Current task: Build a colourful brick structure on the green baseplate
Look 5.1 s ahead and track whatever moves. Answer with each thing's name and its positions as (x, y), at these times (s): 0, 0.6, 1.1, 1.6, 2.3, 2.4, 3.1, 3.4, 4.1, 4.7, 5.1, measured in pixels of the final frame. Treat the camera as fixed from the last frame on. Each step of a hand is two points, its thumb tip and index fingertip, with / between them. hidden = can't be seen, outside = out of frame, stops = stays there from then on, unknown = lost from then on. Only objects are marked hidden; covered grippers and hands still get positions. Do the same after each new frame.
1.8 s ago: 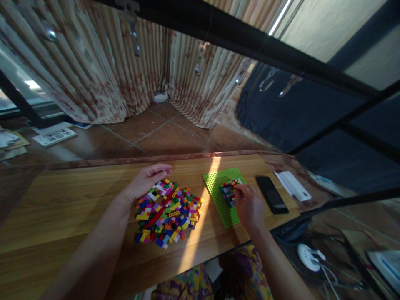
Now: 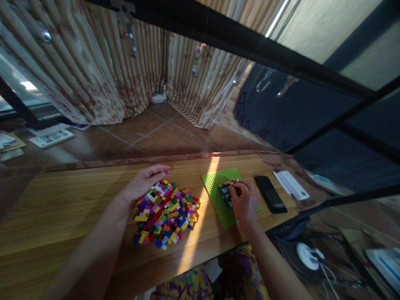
right hand: (231, 186)/(232, 187) (231, 187)/(231, 187) (232, 188)/(230, 187) (230, 187)/(230, 188) (232, 184)/(233, 186) (233, 183)/(234, 186) (231, 187)/(233, 187) (244, 191)/(244, 188) (231, 183)/(235, 181) (219, 195)/(216, 192) (195, 196)/(191, 199)

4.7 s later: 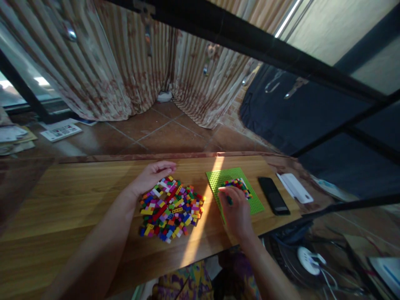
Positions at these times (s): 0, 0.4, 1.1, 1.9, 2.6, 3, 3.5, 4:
small red brick: hidden (197, 192) (239, 187) (237, 183) (236, 184) hidden hidden hidden
right hand: (223, 193)/(220, 190) (199, 193)/(195, 196) (241, 191)/(239, 188) (239, 185)/(238, 185) (238, 185)/(237, 185) (235, 185)/(242, 179) (236, 182)/(236, 180) (244, 186)/(242, 183)

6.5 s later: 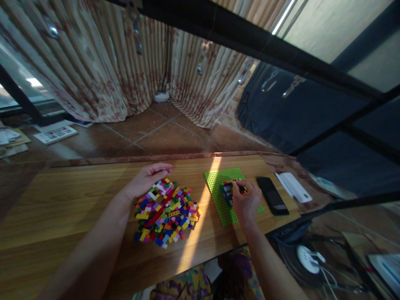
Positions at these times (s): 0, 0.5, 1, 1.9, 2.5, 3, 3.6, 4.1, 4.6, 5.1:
right hand: (236, 183)/(235, 184) (236, 183)/(235, 183) (235, 183)/(235, 184) (235, 183)/(234, 183) (236, 184)/(235, 184) (236, 185)/(235, 184) (236, 184)/(235, 185) (237, 184)/(235, 185) (243, 186)/(241, 185) (242, 187)/(242, 189)

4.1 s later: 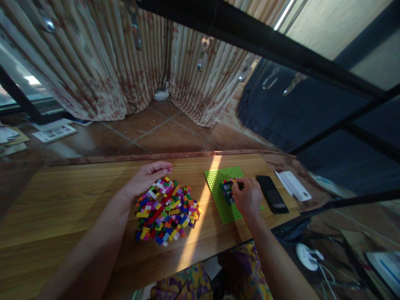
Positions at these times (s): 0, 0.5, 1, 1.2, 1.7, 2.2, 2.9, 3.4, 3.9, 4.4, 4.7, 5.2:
right hand: (237, 183)/(236, 184) (243, 184)/(241, 184) (243, 186)/(242, 187) (246, 188)/(245, 188) (248, 195)/(248, 192) (249, 198)/(248, 197) (244, 194)/(245, 195) (244, 195)/(246, 196) (243, 203)/(242, 204) (251, 201)/(250, 200) (246, 207)/(245, 205) (249, 199)/(249, 198)

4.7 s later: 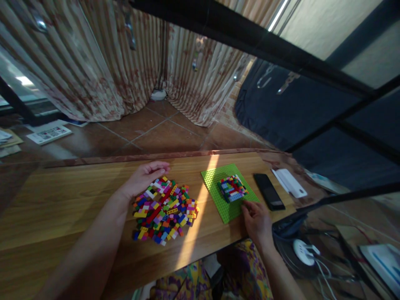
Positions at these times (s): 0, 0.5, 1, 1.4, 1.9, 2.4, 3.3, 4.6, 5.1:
small orange-red brick: hidden hidden hidden hidden hidden hidden (196, 209) (242, 191) (242, 193)
right hand: (243, 205)/(242, 203) (246, 197)/(246, 196) (241, 192)/(241, 193) (240, 191)/(242, 192) (247, 191)/(249, 190) (242, 191)/(244, 189) (197, 211)/(196, 210) (245, 196)/(245, 194) (244, 194)/(246, 195)

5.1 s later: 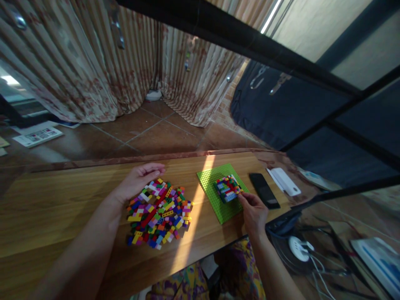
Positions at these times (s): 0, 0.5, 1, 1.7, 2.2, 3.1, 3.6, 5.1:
green baseplate with brick structure: (224, 191) (224, 191) (224, 191) (224, 191) (224, 191) (224, 191) (224, 191) (221, 202)
small dark red brick: hidden hidden hidden (192, 215) (206, 213) (237, 192) (237, 192) hidden
right hand: (239, 194)/(241, 195) (243, 193)/(242, 195) (239, 191)/(242, 195) (194, 221)/(191, 217) (208, 215)/(207, 216) (238, 194)/(239, 194) (239, 198)/(236, 195) (231, 208)/(224, 185)

